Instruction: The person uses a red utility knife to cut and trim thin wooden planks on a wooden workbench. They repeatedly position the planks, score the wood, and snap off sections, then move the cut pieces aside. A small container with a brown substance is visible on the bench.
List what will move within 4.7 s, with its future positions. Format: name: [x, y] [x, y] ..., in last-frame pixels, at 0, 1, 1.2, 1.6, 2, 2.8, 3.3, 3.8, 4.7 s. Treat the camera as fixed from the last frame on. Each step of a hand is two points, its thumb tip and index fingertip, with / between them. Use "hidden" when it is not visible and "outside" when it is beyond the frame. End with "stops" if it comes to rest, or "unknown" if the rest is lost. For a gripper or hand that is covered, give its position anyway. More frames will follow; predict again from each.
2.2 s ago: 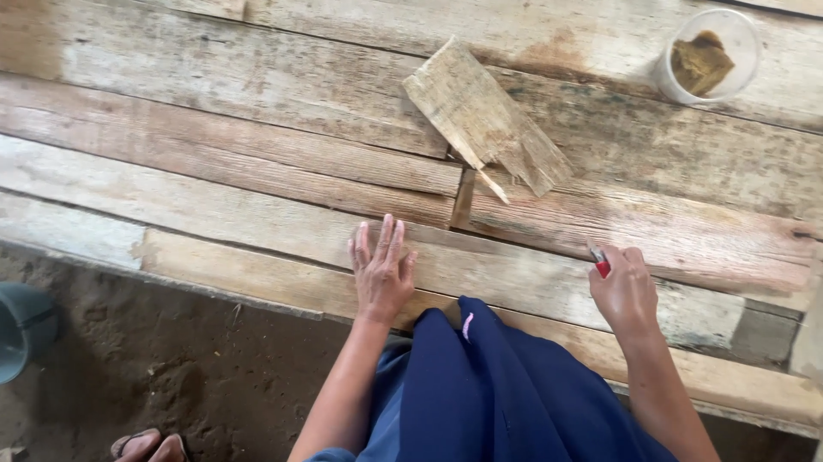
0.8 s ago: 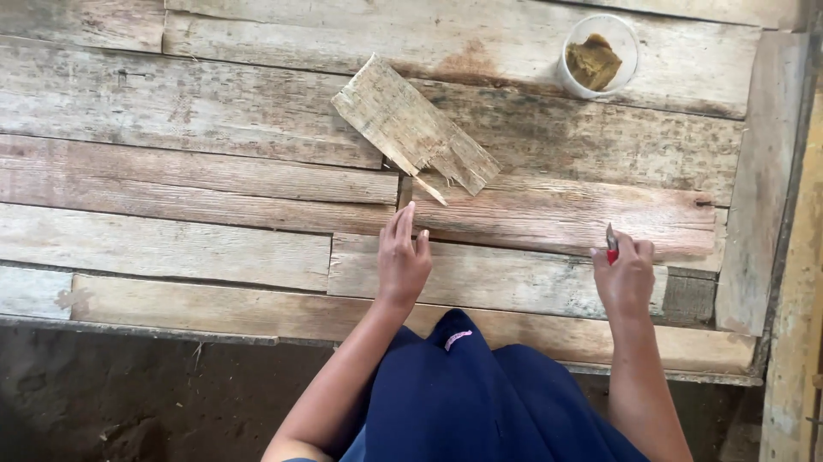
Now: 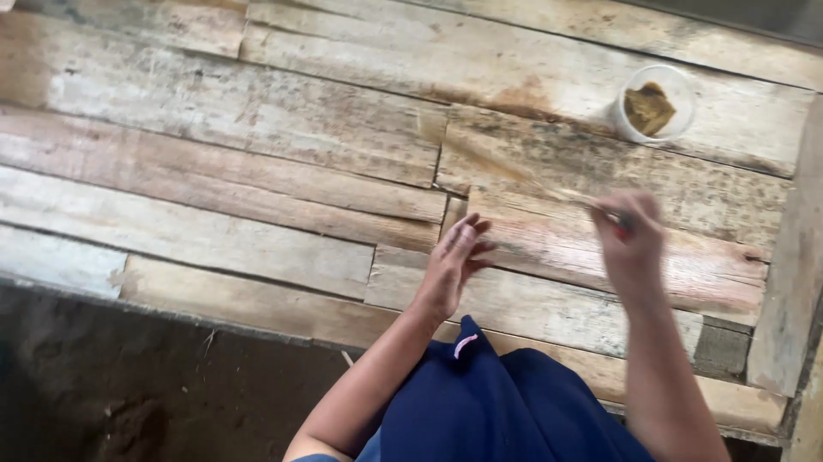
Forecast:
red utility knife: [620, 227] [809, 451] [813, 449] [786, 429] outside outside [701, 237] [710, 255] [743, 286]
short pale plank with jagged end: [521, 173] outside outside [820, 372] outside [734, 298] [693, 269] [696, 273] [698, 283]
left hand: [470, 229]/[477, 214] [701, 380]/[702, 359] [704, 372]/[727, 342] [711, 366]/[725, 332] [753, 368]/[719, 324] [725, 296]/[694, 247] [699, 311]/[676, 253] [698, 312]/[675, 251] [661, 264]/[652, 226]
right hand: [592, 208]/[597, 200] outside outside [809, 394]/[804, 398] outside [820, 314]/[813, 309] [701, 247]/[705, 249] [717, 269]/[717, 271] [730, 294]/[737, 288]

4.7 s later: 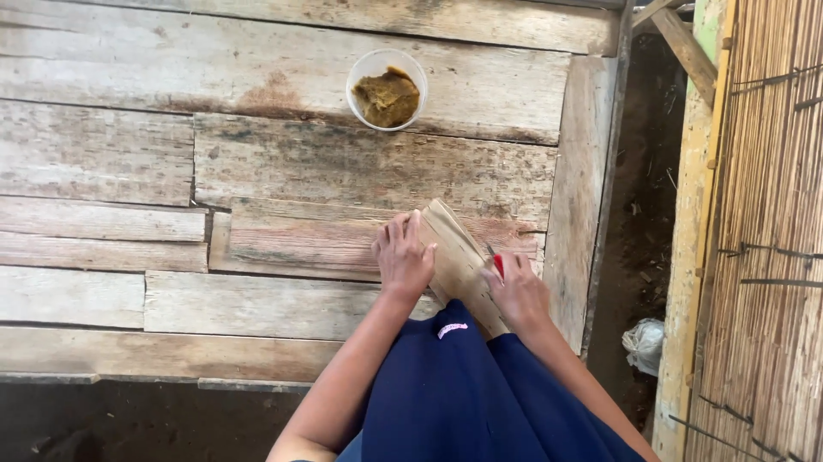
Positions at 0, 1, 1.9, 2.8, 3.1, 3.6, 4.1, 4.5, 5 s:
red utility knife: [498, 263] [603, 360] [557, 380] [555, 330] [552, 321] [549, 317] [549, 331] [552, 358] [550, 365]
short pale plank with jagged end: [460, 266] [540, 313] [565, 332] [584, 332] [582, 329] [579, 328] stops
left hand: [434, 249]/[418, 214] [460, 302]/[454, 292] [489, 344]/[500, 319] [524, 349]/[535, 309] [524, 348]/[535, 308] [524, 345]/[534, 307] [527, 347]/[532, 307] stops
right hand: [484, 273]/[497, 266] [574, 354]/[578, 363] [552, 352]/[574, 361] [551, 335]/[554, 338] [548, 329]/[553, 330] [546, 327]/[549, 326] [542, 347]/[550, 345] [551, 371]/[552, 371] [548, 379]/[552, 382]

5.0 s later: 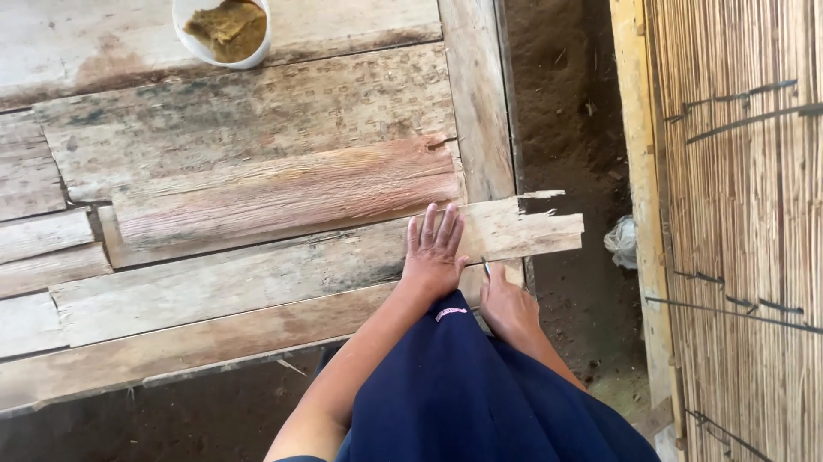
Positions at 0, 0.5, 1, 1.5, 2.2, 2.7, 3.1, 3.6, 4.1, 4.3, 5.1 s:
red utility knife: [486, 269] [472, 223] [474, 229] [483, 267] [473, 219] [479, 238] [483, 259] stops
right hand: [485, 283]/[492, 285] [470, 233]/[480, 229] [472, 247]/[481, 246] [480, 281]/[487, 281] [474, 231]/[480, 229] [474, 254]/[482, 254] [480, 272]/[488, 270] [477, 272]/[485, 275] stops

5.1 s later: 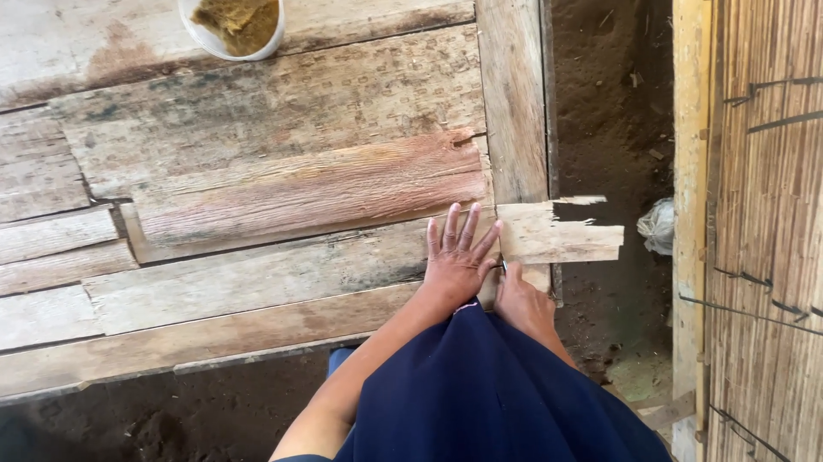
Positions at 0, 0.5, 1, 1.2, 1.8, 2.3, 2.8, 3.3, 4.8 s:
red utility knife: [504, 267] [509, 285] [507, 273] [505, 270] [502, 269] [503, 276] [503, 273] [507, 273] [506, 280]
right hand: [499, 280]/[508, 284] [510, 300]/[514, 293] [501, 288]/[511, 287] [501, 284]/[509, 285] [498, 285]/[506, 283] [499, 292]/[507, 291] [500, 285]/[507, 287] [504, 283]/[511, 287] [504, 295]/[510, 293]

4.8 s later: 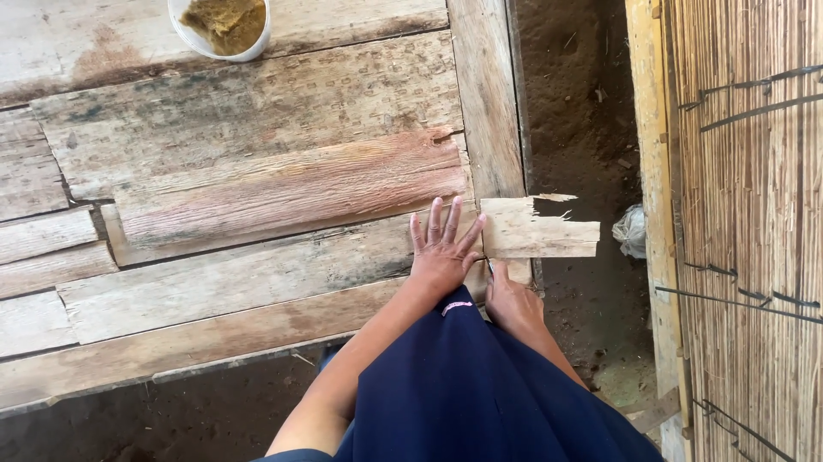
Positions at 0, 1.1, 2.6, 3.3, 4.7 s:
red utility knife: [490, 269] [535, 287] [501, 301] [511, 306] [507, 300]
short pale plank with jagged end: hidden [529, 236] [531, 229] [534, 236] [553, 243]
right hand: [488, 283]/[494, 282] [518, 265]/[536, 264] [506, 279]/[506, 264] [517, 278]/[525, 266] [515, 277]/[501, 266]

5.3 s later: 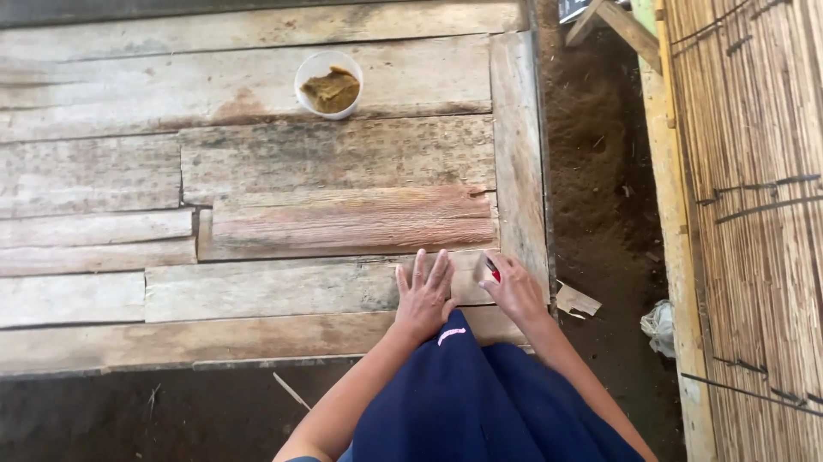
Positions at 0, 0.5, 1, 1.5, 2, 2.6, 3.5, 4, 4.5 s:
red utility knife: [495, 272] [497, 267] [501, 261] [380, 266] [267, 223] [228, 224] [242, 290] [292, 305] [292, 318]
reddish curved thin plank: [354, 221] [354, 221] [354, 221] [354, 221] [303, 223] [247, 215] [266, 273] [321, 293] [324, 303]
left hand: [454, 305]/[452, 264] [454, 304]/[457, 261] [449, 305]/[449, 263] [236, 284]/[212, 262] [201, 250]/[189, 220] [205, 249]/[195, 216] [216, 245]/[210, 213] [183, 258]/[207, 242] [228, 295]/[239, 290]
right hand: [481, 286]/[484, 254] [481, 282]/[487, 251] [495, 266]/[496, 247] [372, 276]/[371, 252] [253, 248]/[238, 196] [217, 243]/[201, 191] [229, 296]/[208, 248] [273, 311]/[254, 257] [267, 330]/[254, 277]

